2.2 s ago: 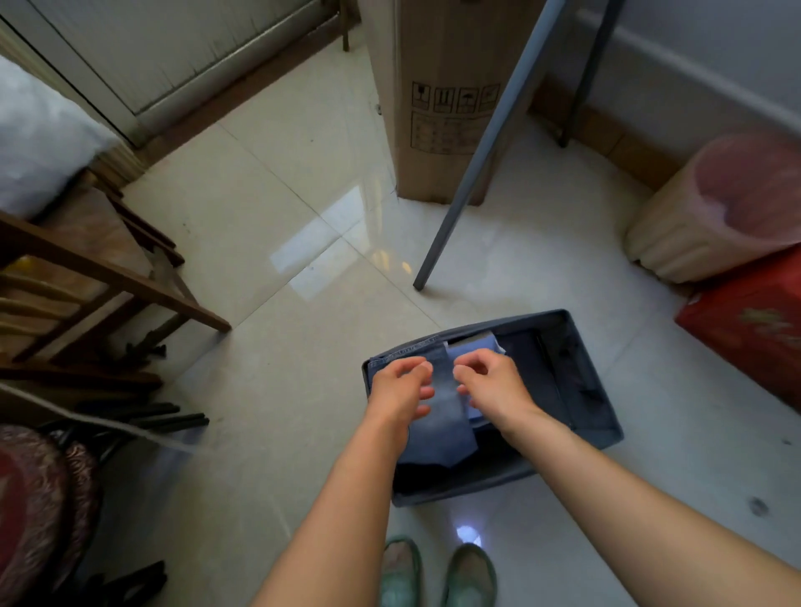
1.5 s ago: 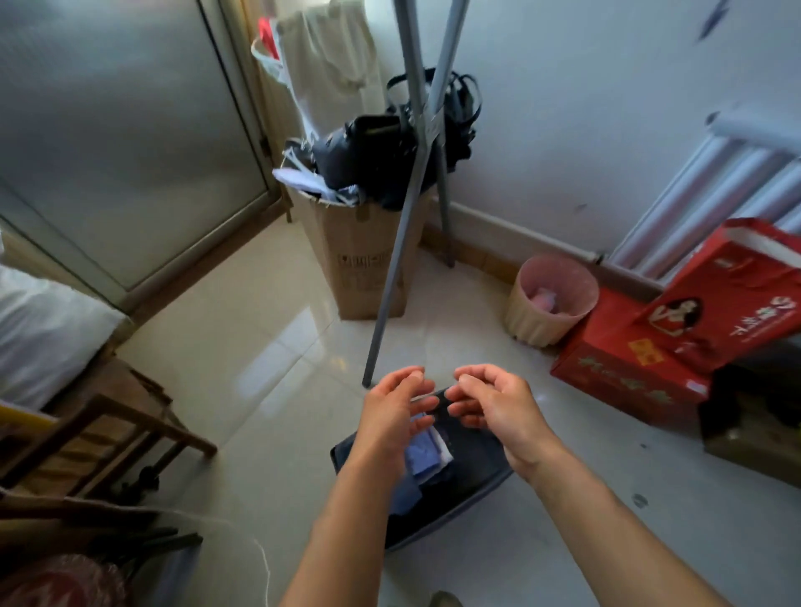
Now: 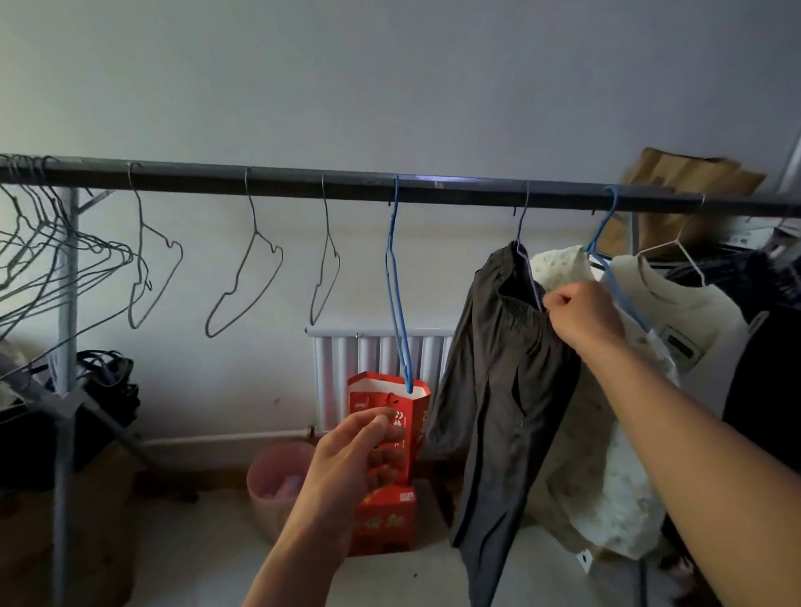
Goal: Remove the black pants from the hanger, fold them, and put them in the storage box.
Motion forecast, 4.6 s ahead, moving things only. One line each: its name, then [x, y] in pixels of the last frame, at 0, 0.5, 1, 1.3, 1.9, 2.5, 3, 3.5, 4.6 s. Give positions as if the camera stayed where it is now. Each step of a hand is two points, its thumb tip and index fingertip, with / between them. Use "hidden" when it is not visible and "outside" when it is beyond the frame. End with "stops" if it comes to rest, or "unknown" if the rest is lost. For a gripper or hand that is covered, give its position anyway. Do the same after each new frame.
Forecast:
black pants: [507, 388] [498, 363] [479, 482] [471, 528] [433, 543] [392, 514] [338, 500] [299, 513] [133, 527]
purple wire hanger: [523, 257] [524, 236] [492, 312] [503, 344] [527, 268] [494, 266] [444, 293] stops
left hand: [383, 419]/[399, 417] [427, 401]/[445, 401] [518, 372]/[486, 365] [511, 419]/[483, 424] [449, 415]/[441, 433] [370, 362]/[379, 367] [331, 375]/[350, 359] [256, 367]/[252, 366] [91, 353]/[105, 342]
right hand: [556, 299]/[553, 312] [515, 274]/[512, 285] [482, 354]/[493, 371] [492, 365]/[489, 373] [535, 266]/[546, 270] [506, 279]/[481, 283] [475, 298]/[489, 292] [285, 336]/[279, 340] [271, 361]/[246, 356]

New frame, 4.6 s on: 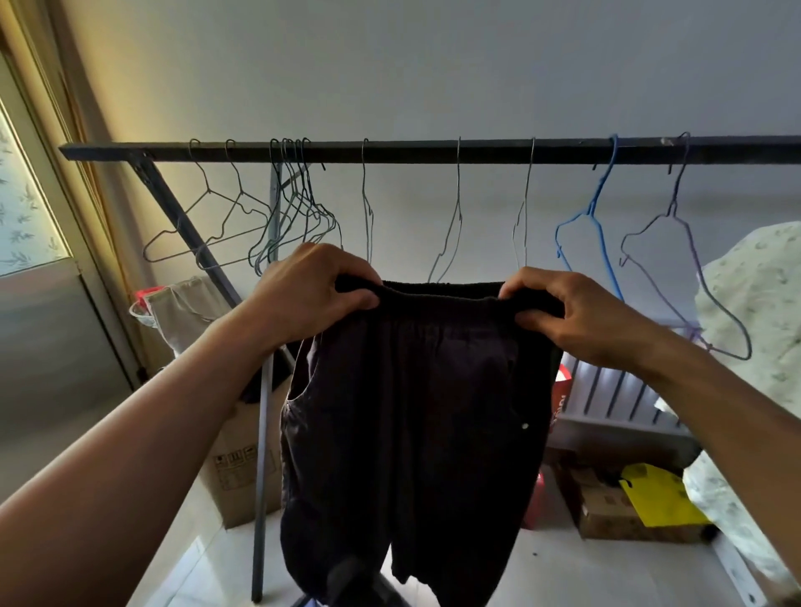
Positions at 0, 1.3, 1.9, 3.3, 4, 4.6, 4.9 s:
black pants: [413, 432] [426, 473] [398, 481] [386, 451] [420, 455] [430, 447] [436, 447]
left hand: [380, 291]/[387, 284] [373, 335]/[356, 343] [376, 343]/[383, 353] [344, 324]/[359, 333] [303, 373]/[317, 387] [326, 396]/[345, 382] [358, 407]/[381, 418]
right hand: [514, 313]/[498, 305] [443, 329]/[450, 299] [394, 356]/[403, 347] [459, 342]/[423, 355] [463, 333]/[444, 323] [485, 324]/[461, 323] [498, 323]/[469, 323]

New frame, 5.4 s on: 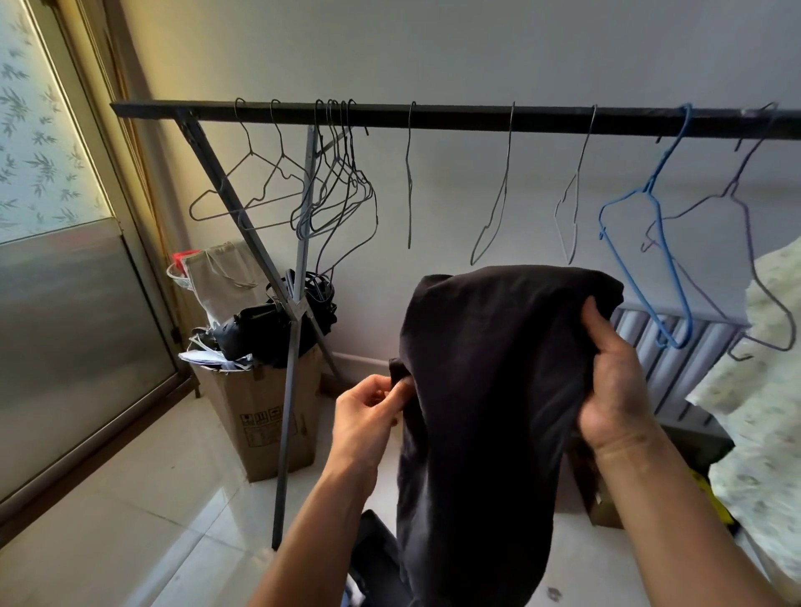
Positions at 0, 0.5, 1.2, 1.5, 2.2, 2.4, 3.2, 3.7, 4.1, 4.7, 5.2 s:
black pants: [491, 426] [453, 426] [426, 428] [422, 439] [419, 448] [421, 414] [451, 431] [418, 445] [423, 426] [411, 452] [394, 437]
left hand: [413, 379]/[413, 393] [363, 352]/[385, 369] [353, 336]/[367, 329] [336, 313]/[321, 305] [344, 340]/[352, 342] [343, 331]/[345, 328] [382, 398]/[386, 390] [365, 346]/[380, 353] [355, 360]/[362, 347] [360, 388]/[361, 353] [322, 369]/[316, 369]
right hand: [577, 296]/[536, 295] [588, 280]/[563, 276] [492, 386]/[488, 346] [500, 348]/[509, 321] [514, 354]/[505, 347] [523, 339]/[522, 337] [545, 290]/[524, 293] [499, 380]/[480, 354] [491, 367]/[487, 352] [470, 413]/[469, 378] [461, 367]/[457, 363]

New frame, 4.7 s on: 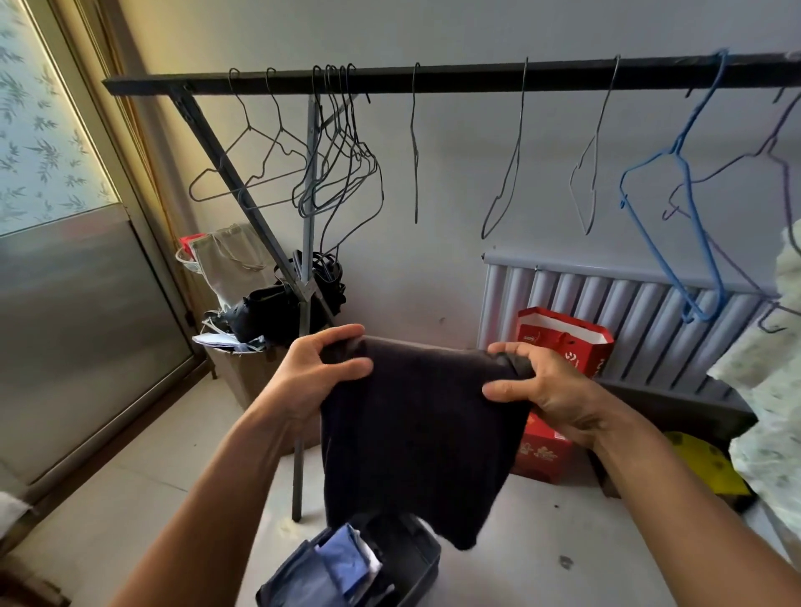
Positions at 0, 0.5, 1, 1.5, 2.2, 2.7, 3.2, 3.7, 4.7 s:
black pants: [422, 432] [401, 417] [343, 421] [274, 415] [272, 450] [319, 552] [327, 572] [321, 587] [311, 533]
left hand: [369, 369]/[368, 334] [329, 351]/[324, 351] [263, 345]/[292, 371] [234, 381]/[237, 384] [213, 454]/[207, 466] [272, 572]/[279, 559] [298, 593]/[292, 573] outside/[293, 587] [297, 497]/[300, 493]
right hand: [481, 392]/[481, 357] [472, 345]/[468, 341] [416, 324]/[405, 329] [324, 363]/[326, 383] [315, 414]/[321, 423] [351, 516]/[351, 521] [356, 543]/[361, 532] [325, 575]/[333, 545] [322, 484]/[318, 485]

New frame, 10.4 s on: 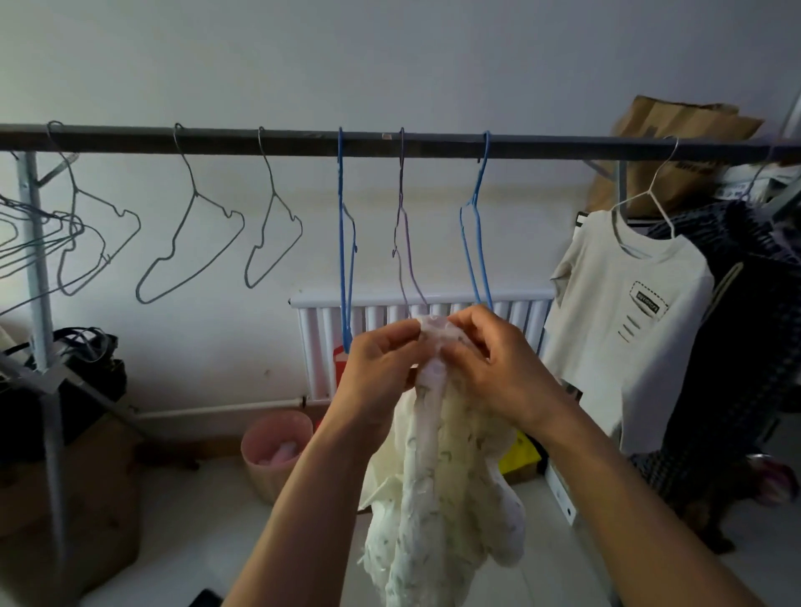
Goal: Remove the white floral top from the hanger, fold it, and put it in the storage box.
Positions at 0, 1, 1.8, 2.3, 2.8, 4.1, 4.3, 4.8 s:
white floral top: [438, 469] [502, 489] [452, 489] [449, 571] [448, 531] [450, 499] [435, 506] [418, 500]
left hand: [428, 349]/[451, 335] [358, 372]/[358, 378] [372, 338]/[367, 367] [423, 359]/[444, 384] [451, 402]/[441, 333] [476, 383]/[447, 392] [488, 363]/[477, 374] [486, 308]/[459, 325]
right hand: [437, 335]/[439, 336] [589, 338]/[596, 359] [507, 335]/[534, 371] [434, 355]/[429, 383] [420, 387]/[409, 386] [500, 380]/[504, 385] [474, 373]/[480, 396] [434, 442]/[411, 425]

